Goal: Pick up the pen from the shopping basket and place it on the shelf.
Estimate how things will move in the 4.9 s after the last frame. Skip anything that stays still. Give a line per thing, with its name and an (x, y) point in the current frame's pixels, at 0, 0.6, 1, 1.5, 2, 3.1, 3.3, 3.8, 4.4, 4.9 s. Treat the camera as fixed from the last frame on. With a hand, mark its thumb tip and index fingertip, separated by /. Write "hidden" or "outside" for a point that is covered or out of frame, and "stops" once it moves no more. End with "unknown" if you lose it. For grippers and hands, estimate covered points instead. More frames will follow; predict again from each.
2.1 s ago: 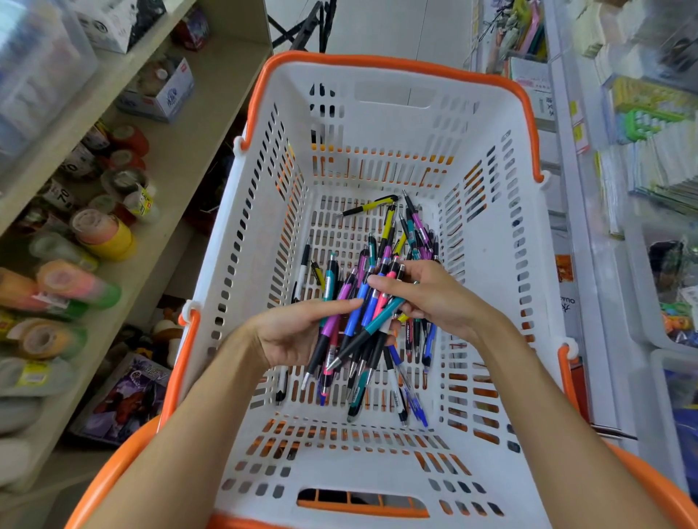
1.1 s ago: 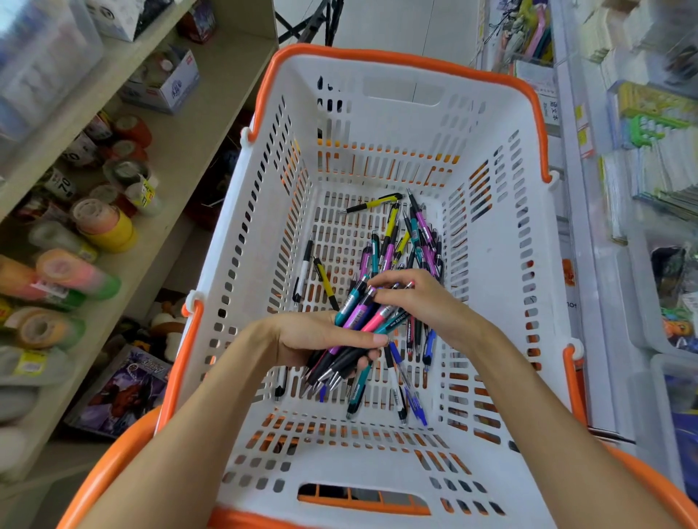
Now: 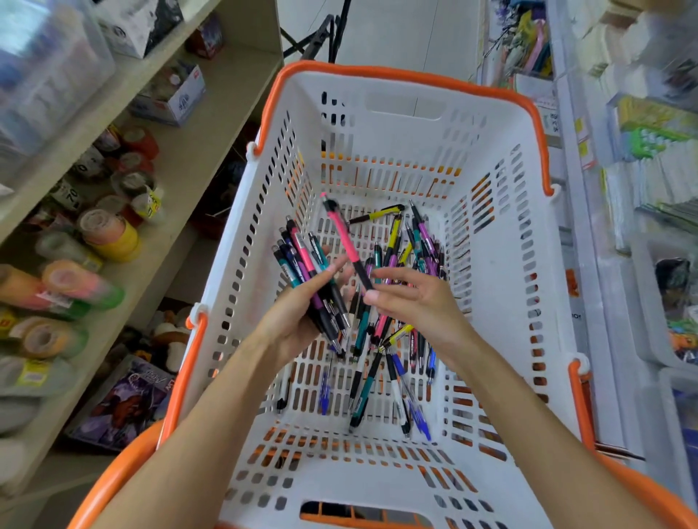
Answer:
bunch of colored pens: (310, 284) (335, 292) (358, 301) (304, 384) hidden hidden hidden hidden hidden hidden
pink pen with black grip: (347, 242) (357, 281) hidden hidden hidden hidden hidden hidden hidden hidden
left hand: (338, 268)/(352, 257) (365, 293)/(379, 293) (401, 325)/(408, 327) (387, 392)/(410, 423) unknown
right hand: (367, 294)/(370, 270) (396, 269)/(378, 268) (401, 196)/(366, 206) (342, 269)/(300, 261) unknown

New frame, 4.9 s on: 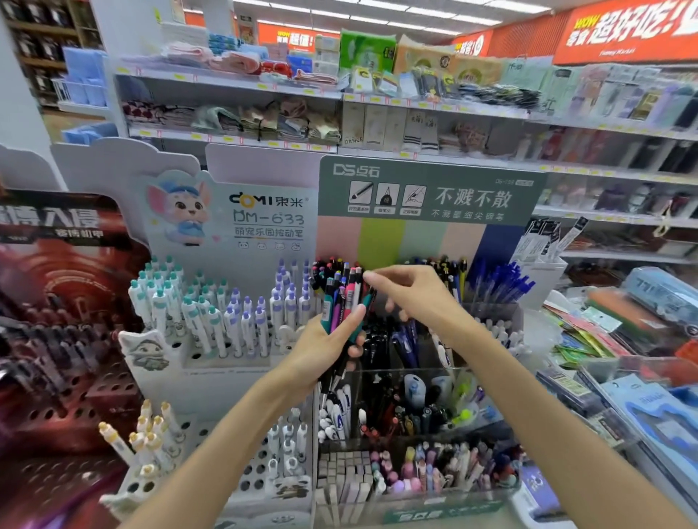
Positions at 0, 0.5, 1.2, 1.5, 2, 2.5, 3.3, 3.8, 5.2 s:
bunch of colored pens: (341, 319) (317, 319) (316, 322) (324, 320) (337, 315) (319, 309) (328, 309) (338, 296) (325, 293)
teal pen with black grip: (365, 302) (406, 269) (369, 288) (365, 288) hidden hidden hidden hidden hidden
white pen with black grip: hidden hidden (332, 304) (342, 309) (361, 307) (399, 262) (373, 288) hidden hidden
pink pen with black grip: hidden hidden hidden hidden (350, 296) (330, 290) (342, 304) (386, 270) (367, 293)
blue pen with black grip: hidden hidden hidden hidden hidden hidden hidden (348, 278) (412, 251)
left hand: (368, 305)/(368, 319) (338, 302)/(345, 318) (341, 301)/(346, 321) (345, 302)/(351, 322) (365, 301)/(369, 303) (345, 292)/(346, 299) (347, 295)/(352, 311) (357, 280)/(365, 282) (350, 280)/(364, 283)
right hand: (363, 273)/(364, 278) (411, 237)/(424, 217) (359, 269)/(376, 264) (363, 277)/(369, 266) (373, 257)/(373, 271) (416, 232)/(415, 226) (376, 260)/(373, 252) (404, 247)/(403, 247) (437, 224)/(428, 225)

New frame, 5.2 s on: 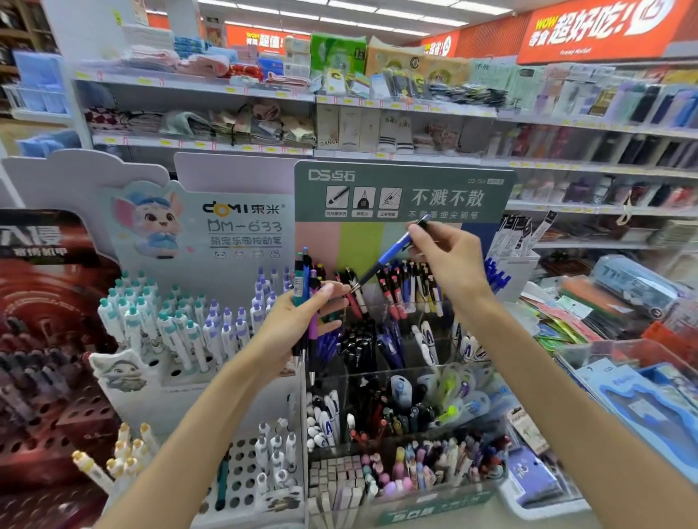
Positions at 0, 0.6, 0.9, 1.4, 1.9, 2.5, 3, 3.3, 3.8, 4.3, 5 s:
bunch of colored pens: (306, 300) (305, 304) (309, 310) (311, 307) (297, 327) (318, 326) hidden hidden hidden hidden hidden
blue pen with black grip: (390, 253) (361, 290) (360, 290) hidden hidden hidden hidden hidden hidden hidden hidden
purple pen with black grip: (313, 316) (317, 307) (319, 321) (365, 274) (365, 294) hidden hidden hidden hidden hidden hidden
blue pen with black grip: hidden (310, 287) (312, 293) (319, 292) (303, 315) (334, 301) (417, 263) (433, 272) (439, 273) (390, 256) hidden
teal pen with black grip: hidden hidden hidden (305, 299) (312, 304) (321, 309) (343, 262) (363, 264) (356, 273) hidden hidden
left hand: (331, 286)/(345, 287) (324, 298)/(321, 303) (328, 299)/(344, 298) (332, 296)/(350, 291) (315, 297)/(325, 308) (345, 311)/(358, 319) (353, 246)/(361, 238) (367, 247)/(358, 219) (360, 259)/(344, 239) (332, 286)/(333, 263) (314, 291)/(315, 264)
right hand: (413, 226)/(405, 227) (352, 272)/(360, 265) (352, 266)/(355, 255) (382, 249)/(376, 242) (358, 269)/(362, 256) (336, 274)/(327, 288) (445, 237)/(434, 235) (459, 244)/(448, 245) (462, 245)/(452, 244) (400, 241)/(396, 232) (358, 279)/(356, 255)

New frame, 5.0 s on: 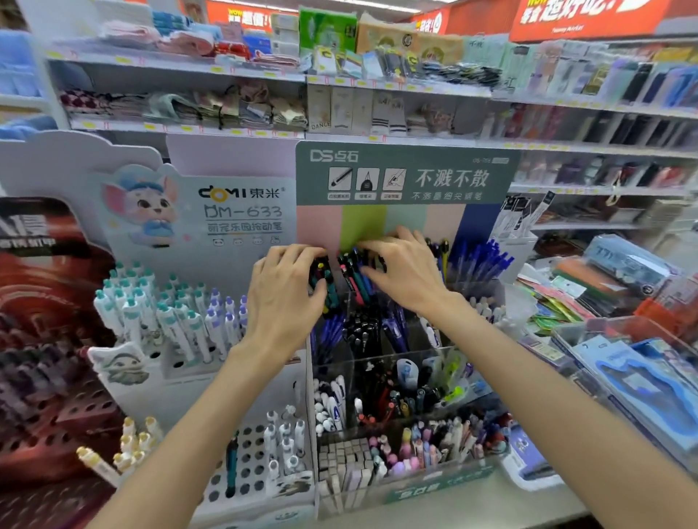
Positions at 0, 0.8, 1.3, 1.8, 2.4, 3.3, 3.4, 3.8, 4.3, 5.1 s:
left hand: (320, 276)/(320, 249) outside outside outside outside outside outside outside outside outside
right hand: (363, 264)/(361, 239) outside outside outside outside outside outside outside outside outside

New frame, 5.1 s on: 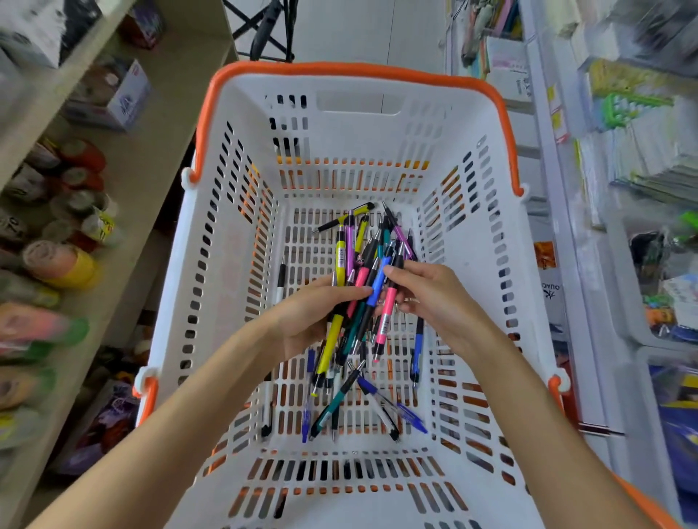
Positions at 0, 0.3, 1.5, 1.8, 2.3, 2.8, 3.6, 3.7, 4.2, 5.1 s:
bunch of assorted pens: (351, 311) (348, 301) (334, 276) (316, 273) (312, 272) (353, 302) (354, 333) (355, 332) (322, 274) (317, 273)
teal pen with black grip: hidden hidden hidden (338, 279) (378, 248) (386, 298) (387, 345) (387, 345) (343, 265) hidden
pink pen with black grip: hidden hidden hidden hidden hidden hidden (370, 312) (370, 311) (384, 217) (342, 266)
left hand: (373, 291)/(377, 302) (381, 267)/(380, 297) (361, 261)/(362, 275) (331, 243)/(345, 245) (327, 248)/(345, 255) (378, 285)/(385, 306) (391, 341)/(396, 345) (392, 343)/(395, 349) (344, 257)/(353, 259) (340, 246)/(351, 256)
right hand: (384, 270)/(371, 277) (384, 260)/(376, 266) (352, 280)/(359, 267) (344, 297)/(343, 308) (399, 228)/(395, 227) (395, 254)/(389, 252) (383, 259)/(386, 263) (386, 257)/(388, 267) (412, 239)/(419, 242) (350, 290)/(347, 264)

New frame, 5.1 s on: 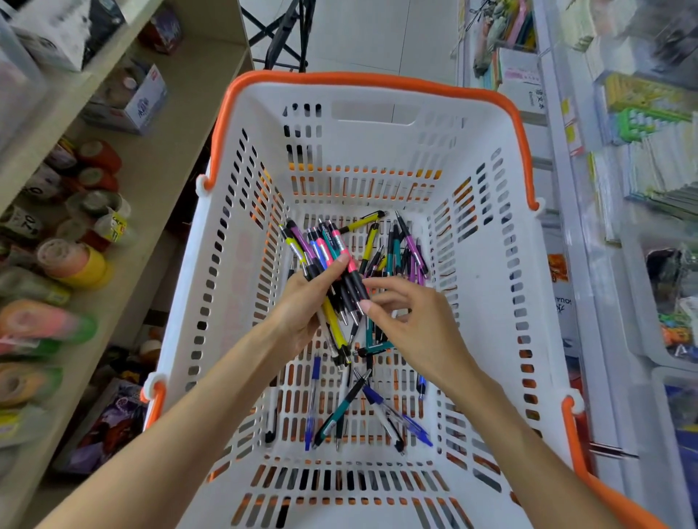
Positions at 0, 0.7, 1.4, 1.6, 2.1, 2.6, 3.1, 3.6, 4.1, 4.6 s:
bunch of assorted pens: (328, 281) (310, 265) (372, 303) (373, 306) (378, 316) (378, 314) (343, 347) outside hidden hidden
yellow and white pen pair: (334, 325) (334, 306) (400, 340) (396, 335) (398, 334) (393, 324) (364, 338) outside hidden hidden
left hand: (353, 256)/(363, 266) (333, 242)/(344, 251) (394, 315)/(398, 324) (396, 320)/(410, 318) (403, 330)/(407, 320) (409, 327)/(397, 348) (402, 347)/(382, 359) outside unknown
right hand: (361, 300)/(359, 274) (341, 312)/(325, 335) (418, 312)/(421, 338) (402, 300)/(412, 313) (400, 298)/(393, 297) (415, 223)/(395, 221) (341, 247)/(317, 276) outside unknown

